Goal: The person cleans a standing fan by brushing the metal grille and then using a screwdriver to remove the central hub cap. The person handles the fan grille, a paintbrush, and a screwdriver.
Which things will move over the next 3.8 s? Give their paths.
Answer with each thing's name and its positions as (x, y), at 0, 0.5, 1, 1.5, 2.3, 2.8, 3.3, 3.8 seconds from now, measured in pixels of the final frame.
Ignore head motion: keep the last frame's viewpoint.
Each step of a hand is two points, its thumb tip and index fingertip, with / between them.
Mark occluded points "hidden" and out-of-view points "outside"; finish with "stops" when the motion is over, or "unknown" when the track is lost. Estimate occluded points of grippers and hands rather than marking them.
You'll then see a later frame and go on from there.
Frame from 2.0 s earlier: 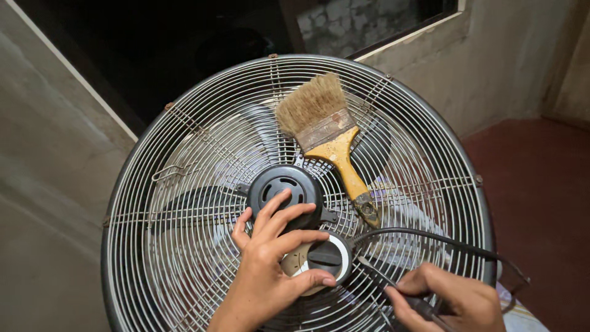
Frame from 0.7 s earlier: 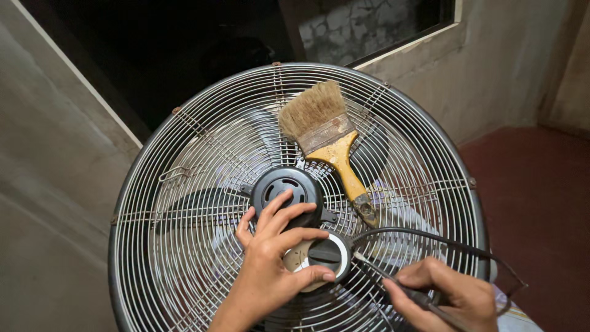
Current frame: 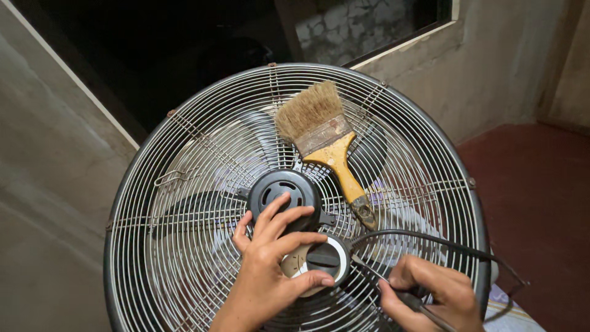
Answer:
thin metal screwdriver with dark grip: (411, 301) (437, 290) (426, 258) (425, 252) (425, 255) (426, 266) (414, 290) (408, 297)
left hand: (334, 286)/(322, 243) (334, 287)/(322, 244) (330, 287)/(330, 248) (331, 279)/(329, 251) (323, 309)/(331, 250) (321, 309)/(331, 240) (329, 309)/(330, 241) (329, 305)/(330, 240)
right hand: (385, 286)/(403, 289) (411, 284)/(424, 289) (385, 266)/(391, 252) (392, 258)/(395, 252) (388, 258)/(386, 259) (389, 267)/(402, 254) (380, 273)/(396, 277) (377, 278)/(399, 284)

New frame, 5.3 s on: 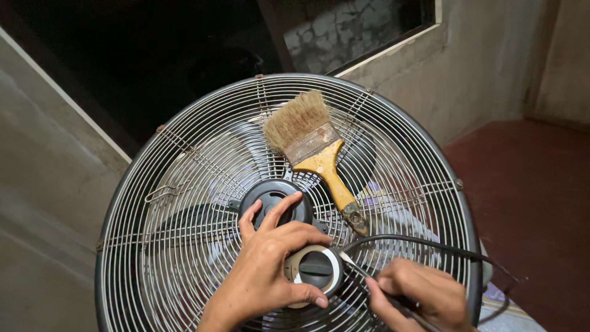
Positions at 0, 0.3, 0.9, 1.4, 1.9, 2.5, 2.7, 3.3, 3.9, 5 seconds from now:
thin metal screwdriver with dark grip: (400, 303) (428, 304) (409, 306) (415, 269) (399, 256) (374, 279) (371, 281) (368, 279) (364, 265) (383, 262)
left hand: (330, 313)/(328, 242) (330, 316)/(304, 188) (354, 313)/(337, 235) (319, 236)/(308, 228) (338, 264)/(315, 237) (300, 243)/(290, 211) (288, 235)/(283, 200) (325, 251)/(283, 197) (329, 257)/(284, 199) (337, 274)/(284, 200)
right hand: (367, 279)/(386, 296) (386, 275)/(403, 289) (379, 286)/(400, 296) (392, 267)/(396, 251) (385, 255)/(390, 246) (391, 276)/(385, 272) (391, 286)/(389, 284) (384, 286)/(386, 288) (366, 266)/(380, 266) (371, 252)/(383, 255)

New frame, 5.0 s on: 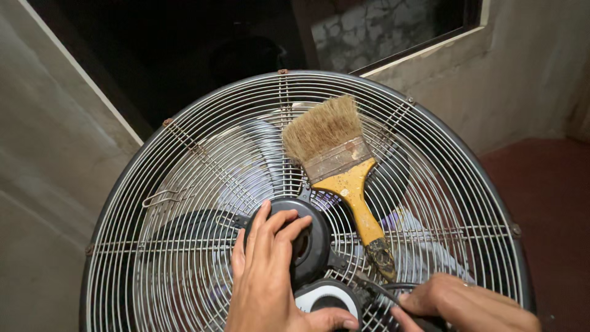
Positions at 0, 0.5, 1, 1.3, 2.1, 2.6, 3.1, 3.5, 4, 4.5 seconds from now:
thin metal screwdriver with dark grip: (412, 315) (408, 317) (415, 313) (414, 318) (414, 321) (419, 317) (426, 305) (427, 308) (431, 310) (442, 311)
right hand: (397, 301)/(412, 306) (390, 304)/(400, 302) (392, 301)/(400, 299) (389, 302)/(399, 296) (388, 314)/(399, 305) (391, 313)/(401, 300) (400, 297)/(407, 286) (394, 299)/(405, 286) (400, 302)/(405, 291) (412, 304)/(417, 293)

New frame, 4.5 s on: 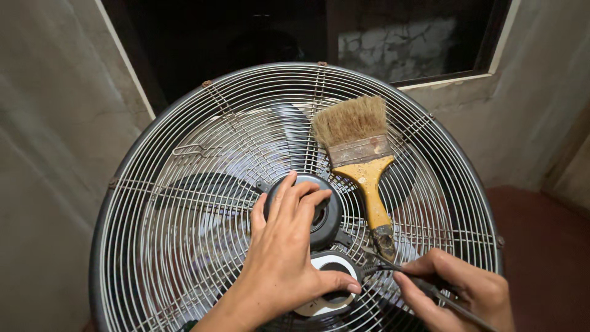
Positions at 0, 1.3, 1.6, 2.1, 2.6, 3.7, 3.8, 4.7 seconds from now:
thin metal screwdriver with dark grip: (430, 290) (403, 226) (403, 225) (407, 232) (403, 240) (349, 223) (356, 216) (398, 298)
left hand: (355, 294)/(323, 193) (347, 283)/(304, 175) (345, 278)/(305, 176) (332, 262)/(303, 173) (325, 261)/(306, 172) (323, 254)/(311, 174) (327, 257)/(311, 175) (330, 241)/(316, 175)
right hand: (403, 281)/(409, 273) (381, 218)/(392, 210) (379, 218)/(388, 207) (385, 224)/(393, 221) (379, 232)/(387, 223) (323, 232)/(335, 214) (332, 217)/(338, 207) (374, 287)/(391, 276)

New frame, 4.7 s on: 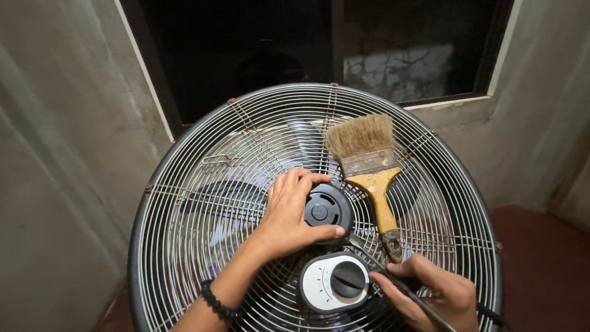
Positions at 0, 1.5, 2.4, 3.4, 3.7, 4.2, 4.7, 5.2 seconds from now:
thin metal screwdriver with dark grip: (401, 287) (403, 290) (402, 275) (389, 274) (393, 277) (398, 274) (399, 273) (416, 254)
right hand: (379, 278)/(394, 268) (378, 274)/(391, 272) (378, 259)/(392, 260) (366, 261)/(380, 261) (372, 262)/(386, 269) (377, 258)/(388, 257) (380, 259)/(391, 260) (390, 247)/(395, 242)

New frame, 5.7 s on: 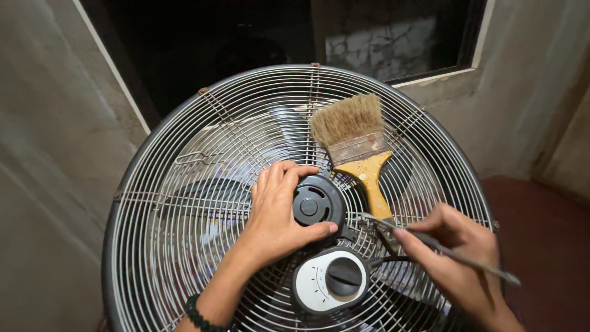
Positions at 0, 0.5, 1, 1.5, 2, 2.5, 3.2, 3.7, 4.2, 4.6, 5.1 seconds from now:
thin metal screwdriver with dark grip: (431, 243) (419, 273) (416, 262) (424, 266) (408, 281) (411, 278) (443, 295) (414, 271) (431, 272) (354, 288) (340, 284)
left hand: (331, 230)/(313, 170) (333, 231)/(313, 171) (333, 230)/(314, 169) (331, 230)/(312, 171) (329, 228)/(313, 170) (330, 229)/(314, 171) (331, 226)/(316, 169) (296, 188)/(307, 172) (302, 198)/(308, 173) (307, 197)/(312, 169) (308, 200)/(314, 171)
right hand: (403, 236)/(410, 233) (386, 258)/(403, 263) (388, 252)/(399, 254) (391, 256)/(408, 263) (382, 272)/(393, 272) (384, 272)/(391, 269) (421, 273)/(435, 280) (416, 269)/(412, 269) (423, 272)/(420, 274) (355, 287)/(359, 285) (342, 294)/(353, 291)

